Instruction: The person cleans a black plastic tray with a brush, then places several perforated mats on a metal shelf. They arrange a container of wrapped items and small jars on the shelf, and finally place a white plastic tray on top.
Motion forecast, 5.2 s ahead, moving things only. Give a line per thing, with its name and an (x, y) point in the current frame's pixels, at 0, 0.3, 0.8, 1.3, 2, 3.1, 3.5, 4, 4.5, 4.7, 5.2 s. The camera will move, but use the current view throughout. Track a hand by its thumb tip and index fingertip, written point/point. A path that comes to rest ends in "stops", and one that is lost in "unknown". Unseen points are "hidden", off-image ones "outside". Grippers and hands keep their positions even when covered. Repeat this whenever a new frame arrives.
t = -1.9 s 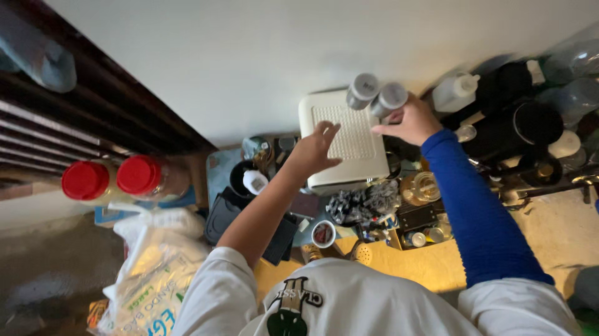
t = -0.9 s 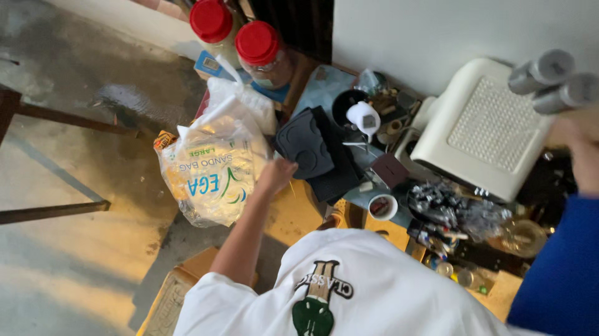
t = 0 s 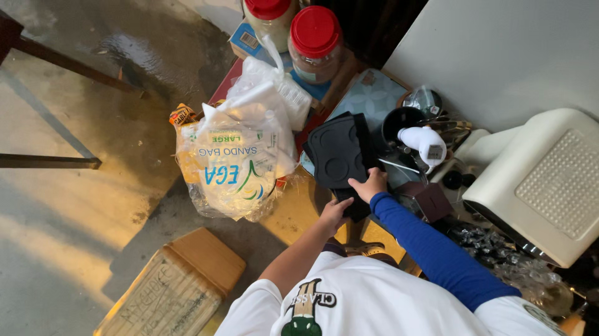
black tamping tray with round recesses: (335, 152) (331, 150) (385, 107) (465, 164) (363, 256) outside outside outside outside outside outside
stack of black perforated mats: (357, 203) (357, 201) (351, 156) (324, 172) outside outside outside outside outside outside outside
left hand: (352, 197)/(351, 197) (354, 193)/(353, 195) (347, 169)/(343, 169) (295, 175)/(301, 161) outside outside outside outside outside outside outside
right hand: (348, 178)/(370, 166) (343, 167)/(348, 174) (449, 145)/(429, 160) (552, 207)/(504, 202) (436, 281)/(409, 261) outside outside outside outside outside outside

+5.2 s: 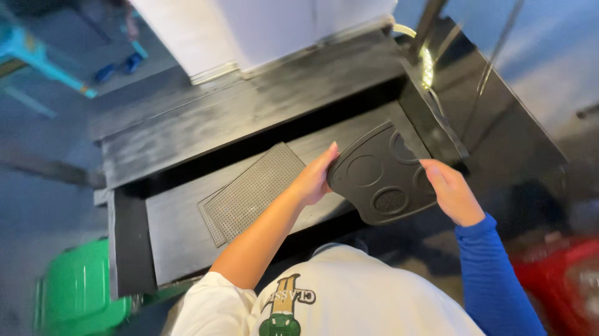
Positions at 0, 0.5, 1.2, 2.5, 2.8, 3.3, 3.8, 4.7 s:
black tamping tray with round recesses: (384, 175) (434, 270) outside outside outside outside outside outside
left hand: (333, 147)/(356, 161) (411, 240)/(419, 237) outside outside outside outside outside outside
right hand: (428, 171)/(420, 164) (461, 285)/(463, 286) outside outside outside outside outside outside

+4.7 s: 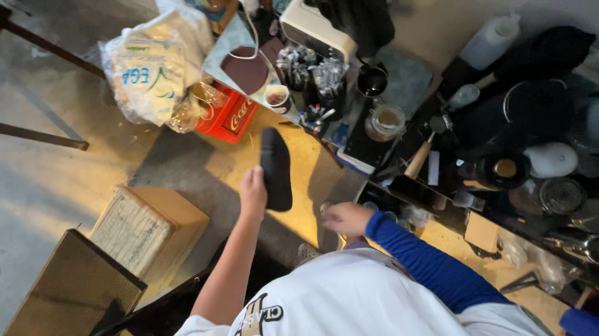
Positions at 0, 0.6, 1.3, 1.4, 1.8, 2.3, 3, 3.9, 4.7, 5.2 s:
black tamping tray with round recesses: (276, 170) (166, 120) (243, 148) (260, 162) (298, 191) (252, 179) (201, 237) (166, 295) (155, 307) (152, 320)
paintbrush with black and yellow handle: hidden hidden hidden hidden hidden (304, 183) (230, 255) (136, 285) (158, 301) (173, 262)
left hand: (258, 168)/(264, 176) (143, 127)/(154, 110) (219, 134)/(226, 138) (238, 149)/(246, 152) (282, 178)/(289, 179) (247, 182)/(253, 181) (181, 257)/(190, 242) (141, 321)/(144, 303) outside/(140, 322) outside/(139, 331)
right hand: (325, 224)/(328, 219) (242, 213)/(211, 243) (429, 198)/(436, 182) (466, 201)/(472, 191) (487, 207)/(488, 200) (321, 196)/(319, 182) (237, 228)/(233, 230) (133, 261)/(134, 264) (148, 279)/(154, 282) (163, 254)/(168, 255)

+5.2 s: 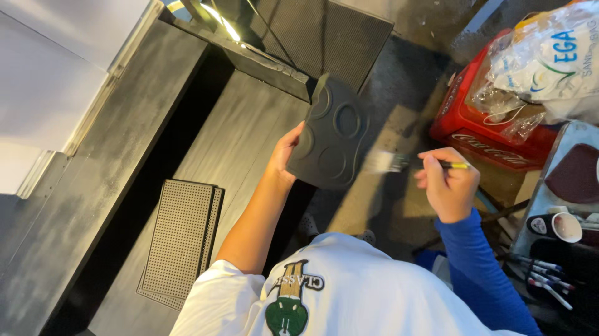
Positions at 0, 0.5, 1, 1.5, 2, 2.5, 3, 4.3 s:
black tamping tray with round recesses: (328, 133) (328, 135) (334, 133) (341, 159) (332, 157) (352, 158) (328, 159) (282, 139)
paintbrush with black and yellow handle: (412, 162) (372, 164) (352, 179) (416, 130) (430, 132) (386, 162) (379, 136) (305, 158)
left hand: (302, 125)/(317, 122) (298, 128)/(313, 124) (302, 127)/(317, 125) (315, 141)/(330, 137) (319, 147)/(332, 144) (334, 156)/(339, 153) (303, 147)/(310, 143) (248, 135)/(261, 131)
right hand: (425, 155)/(418, 156) (411, 169)/(397, 163) (379, 186)/(368, 180) (432, 124)/(418, 122) (445, 136)/(434, 128) (381, 188)/(377, 174) (403, 132)/(394, 128) (312, 148)/(311, 148)

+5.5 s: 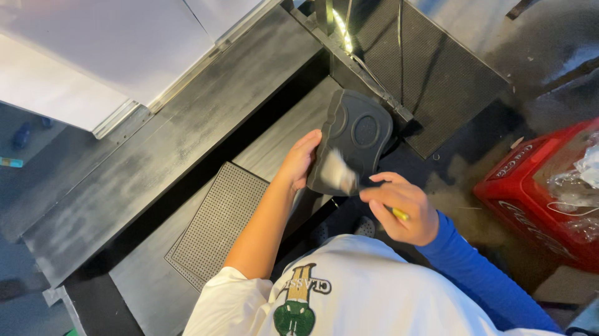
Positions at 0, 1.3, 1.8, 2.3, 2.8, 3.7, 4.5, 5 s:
black tamping tray with round recesses: (349, 142) (343, 139) (350, 141) (354, 139) (347, 140) (368, 148) (369, 186) (365, 165)
paintbrush with black and yellow handle: (361, 189) (362, 194) (439, 178) (378, 186) (349, 210) (387, 210) (428, 158) (458, 197)
left hand: (320, 136)/(331, 134) (328, 135)/(330, 142) (318, 130)/(332, 130) (319, 133)/(335, 135) (313, 138)/(325, 136) (327, 130)/(345, 130) (361, 175)/(363, 158) (354, 163)/(357, 145)
right hand: (378, 197)/(372, 194) (383, 196)/(374, 196) (483, 180)/(461, 182) (407, 188)/(393, 187) (373, 235)/(357, 215) (409, 224)/(406, 207) (448, 167)/(446, 152) (481, 183)/(471, 183)

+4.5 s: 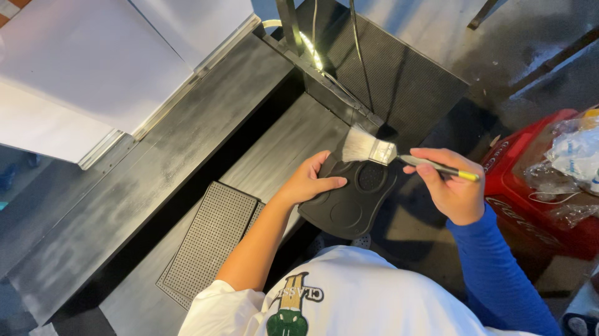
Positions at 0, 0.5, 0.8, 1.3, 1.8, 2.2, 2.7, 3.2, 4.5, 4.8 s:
black tamping tray with round recesses: (351, 191) (345, 171) (348, 157) (345, 158) (339, 165) (333, 169) (328, 179) (294, 139) (332, 160) (330, 159)
paintbrush with black and yellow handle: (401, 158) (436, 193) (436, 177) (404, 171) (388, 159) (385, 170) (420, 169) (421, 198) (385, 187) (380, 183)
left hand: (342, 181)/(343, 165) (334, 170)/(336, 153) (330, 158)/(331, 138) (327, 157)/(327, 140) (316, 151)/(322, 151) (316, 155)/(321, 153) (321, 160)/(321, 166) (274, 154)/(297, 150) (349, 192)/(341, 165) (351, 186)/(343, 159)
right hand: (419, 164)/(415, 150) (455, 177)/(446, 179) (459, 172)/(453, 170) (421, 182)/(419, 175) (396, 165)/(394, 164) (400, 152)/(396, 157) (433, 152)/(431, 162) (409, 186)/(407, 191) (367, 160)/(373, 164) (365, 157)/(368, 164)

